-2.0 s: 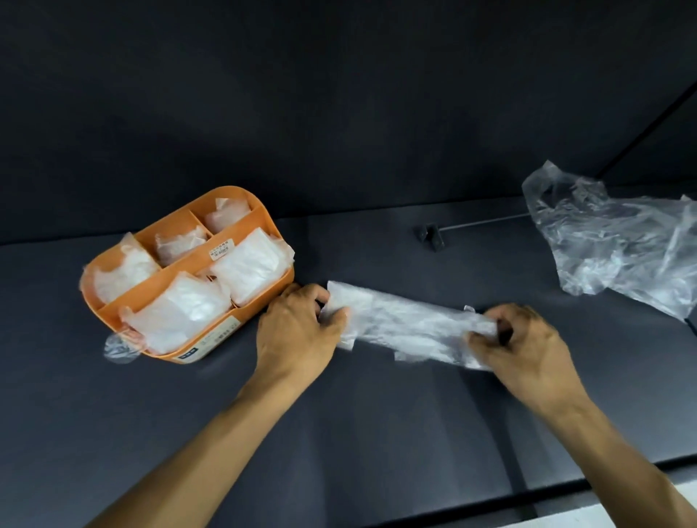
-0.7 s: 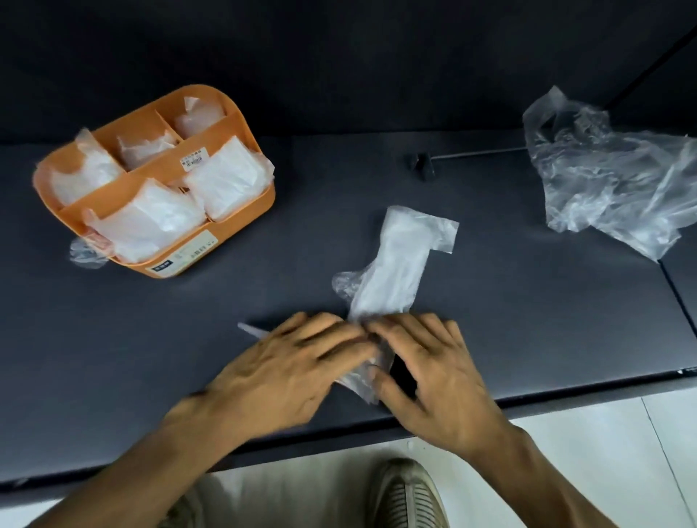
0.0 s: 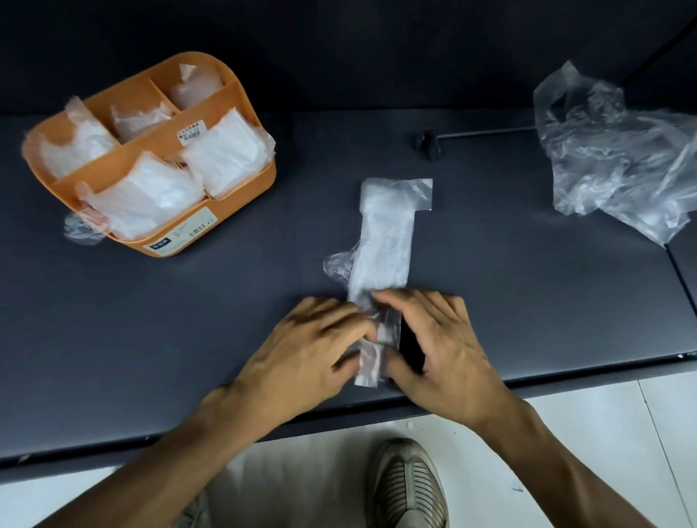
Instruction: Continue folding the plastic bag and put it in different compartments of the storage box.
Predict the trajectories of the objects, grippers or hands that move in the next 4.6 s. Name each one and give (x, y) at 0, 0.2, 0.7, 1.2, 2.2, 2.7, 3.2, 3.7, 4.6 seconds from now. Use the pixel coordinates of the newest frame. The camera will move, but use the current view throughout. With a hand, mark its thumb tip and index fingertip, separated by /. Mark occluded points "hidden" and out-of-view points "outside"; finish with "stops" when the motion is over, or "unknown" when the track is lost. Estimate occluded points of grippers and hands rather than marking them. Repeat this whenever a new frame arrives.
translucent plastic bag: (381, 274) (376, 275) (370, 267) (364, 267) (361, 274) (361, 265) (358, 283) (352, 247) (225, 124)
left hand: (357, 352)/(370, 336) (357, 356)/(366, 337) (364, 351)/(361, 323) (360, 320)/(360, 287) (359, 288)/(361, 283) (350, 298)/(356, 266) (359, 287)/(351, 256) (330, 247)/(336, 240) (196, 232)/(176, 217)
right hand: (387, 349)/(379, 297) (376, 382)/(375, 337) (381, 357)/(380, 347) (389, 308)/(385, 294) (380, 299)/(392, 263) (379, 311)/(367, 295) (385, 271)/(377, 253) (358, 250)/(354, 249) (212, 121)/(226, 112)

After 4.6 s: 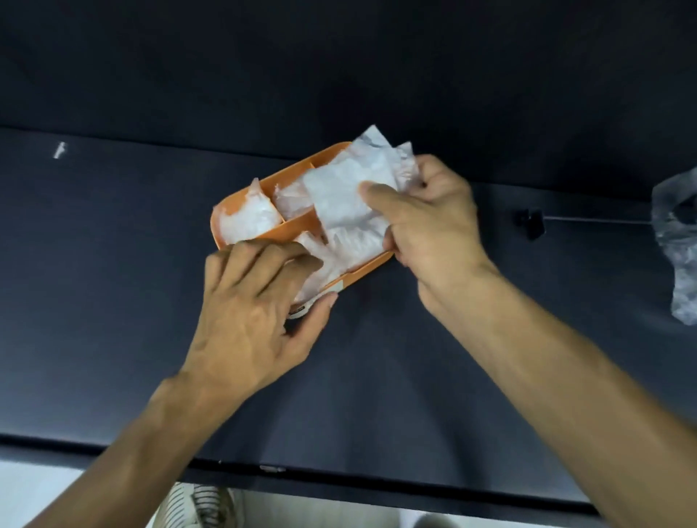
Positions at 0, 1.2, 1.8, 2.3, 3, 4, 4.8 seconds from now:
translucent plastic bag: (354, 183) (296, 187) (287, 184) stops
translucent plastic bag: (680, 245) (680, 245) (680, 245) (624, 307) (577, 399) (530, 381) (488, 367)
left hand: (318, 278)/(302, 260) (286, 222)/(268, 221) (442, 347)/(430, 311) (494, 357)/(477, 301) (471, 358)/(455, 296) (426, 313)/(416, 297) (418, 299)/(400, 269)
right hand: (358, 185)/(374, 181) (358, 240)/(329, 199) (629, 330)/(659, 287) (546, 354)/(552, 311) (609, 279)/(603, 275) (587, 262)/(592, 254) (614, 285)/(617, 298)

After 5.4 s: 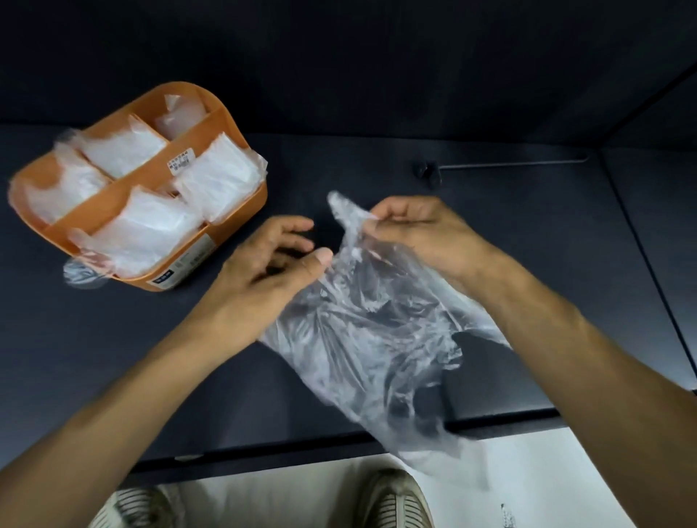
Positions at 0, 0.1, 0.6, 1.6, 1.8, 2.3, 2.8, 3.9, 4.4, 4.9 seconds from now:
translucent plastic bag: (372, 327) (372, 310) (364, 292) (384, 301) (383, 300) (352, 301) (347, 304) (368, 302) (348, 329) (335, 230)
left hand: (330, 261)/(325, 242) (317, 264)/(315, 262) (304, 244)/(292, 247) (279, 225)/(279, 235) (270, 220)/(270, 227) (231, 334)/(225, 358) (300, 230)/(281, 235) (268, 235)/(250, 224) (293, 354)/(276, 324) (324, 327)/(310, 281)
right hand: (368, 223)/(367, 231) (392, 207)/(390, 214) (406, 178)/(402, 186) (361, 451)/(380, 436) (373, 462)/(390, 432) (450, 420)/(441, 390) (488, 248)/(493, 264) (511, 202)/(508, 189) (343, 410)/(368, 392) (376, 326)/(375, 293)

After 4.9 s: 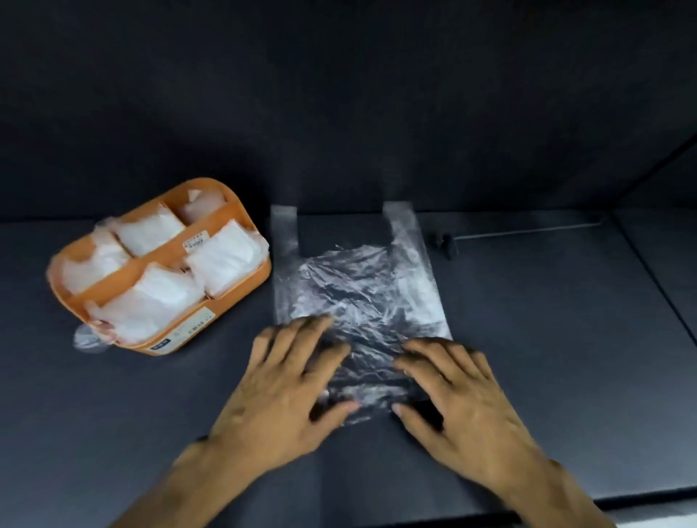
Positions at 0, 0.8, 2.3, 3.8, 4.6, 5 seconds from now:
translucent plastic bag: (359, 310) (367, 323) (372, 340) (373, 345) (362, 301) (378, 345)
left hand: (350, 403)/(335, 353) (318, 394)/(318, 391) (316, 382)/(319, 348) (300, 335)/(298, 313) (289, 317)/(279, 281) (311, 408)/(338, 390)
right hand: (402, 401)/(399, 364) (438, 363)/(437, 361) (449, 359)/(438, 355) (447, 314)/(455, 301) (449, 309)/(453, 265) (467, 328)/(445, 271)

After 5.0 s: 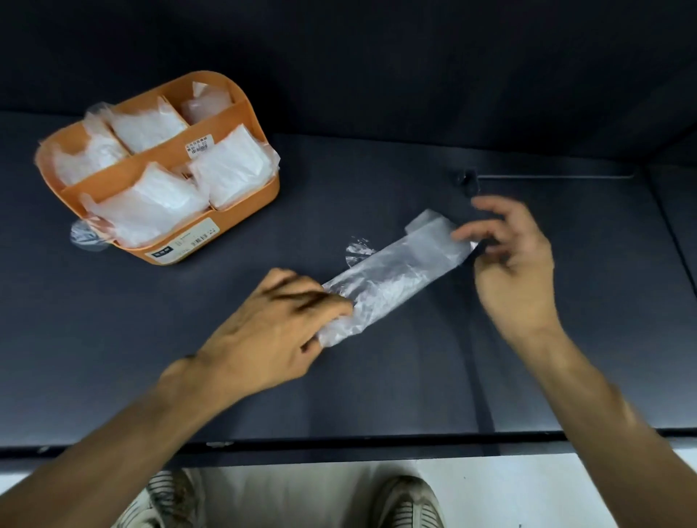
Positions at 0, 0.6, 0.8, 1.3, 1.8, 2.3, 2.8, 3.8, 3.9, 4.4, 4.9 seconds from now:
translucent plastic bag: (390, 277) (379, 268) (360, 261) (360, 236) (359, 251) (363, 259) (360, 252) (363, 249) (364, 252) (369, 243) (354, 232)
left hand: (317, 331)/(345, 318) (363, 316)/(363, 292) (351, 294)/(361, 280) (372, 309)/(371, 262) (347, 277)/(352, 255) (341, 276)/(350, 263) (343, 285)/(344, 266) (373, 253)/(365, 215) (363, 254)/(359, 235) (329, 232)/(317, 204) (224, 264)/(229, 246)
right hand: (484, 267)/(470, 206) (394, 322)/(396, 313) (397, 323)/(397, 273) (394, 293)/(379, 278) (386, 273)/(380, 257) (373, 289)/(367, 242) (360, 287)/(363, 250) (385, 252)/(378, 264) (381, 256)/(378, 266) (379, 227)/(378, 229) (364, 208)/(366, 215)

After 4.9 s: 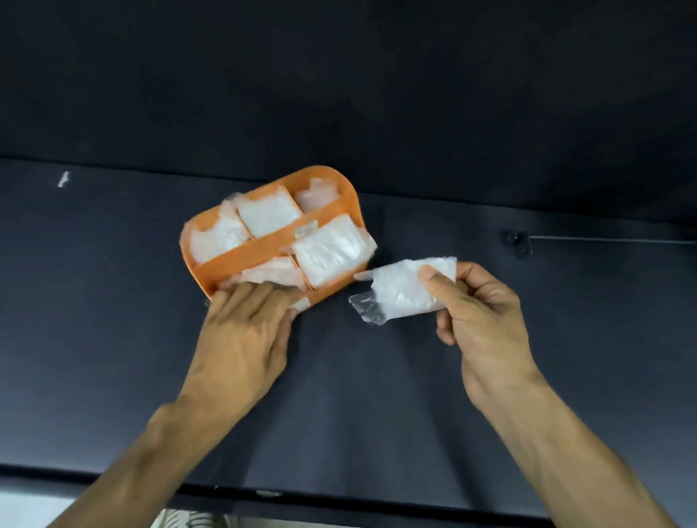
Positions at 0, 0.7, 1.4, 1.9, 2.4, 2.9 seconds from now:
translucent plastic bag: (268, 212) (268, 212) (268, 212) (268, 212) (345, 167) (364, 156)
translucent plastic bag: (408, 288) (355, 202) (357, 201) (364, 204) (397, 160) (417, 158)
orange storage box with compartments: (277, 242) (277, 242) (277, 242) (277, 242) (348, 204) (362, 192)
left hand: (287, 312)/(292, 296) (352, 263)/(342, 223) (360, 256)/(346, 212) (264, 349)/(213, 315) (304, 261)/(263, 226) (307, 241)/(277, 205)
right hand: (423, 269)/(424, 276) (381, 181)/(395, 161) (371, 239)/(373, 206) (400, 301)/(418, 259) (408, 256)/(439, 220) (410, 251)/(441, 217)

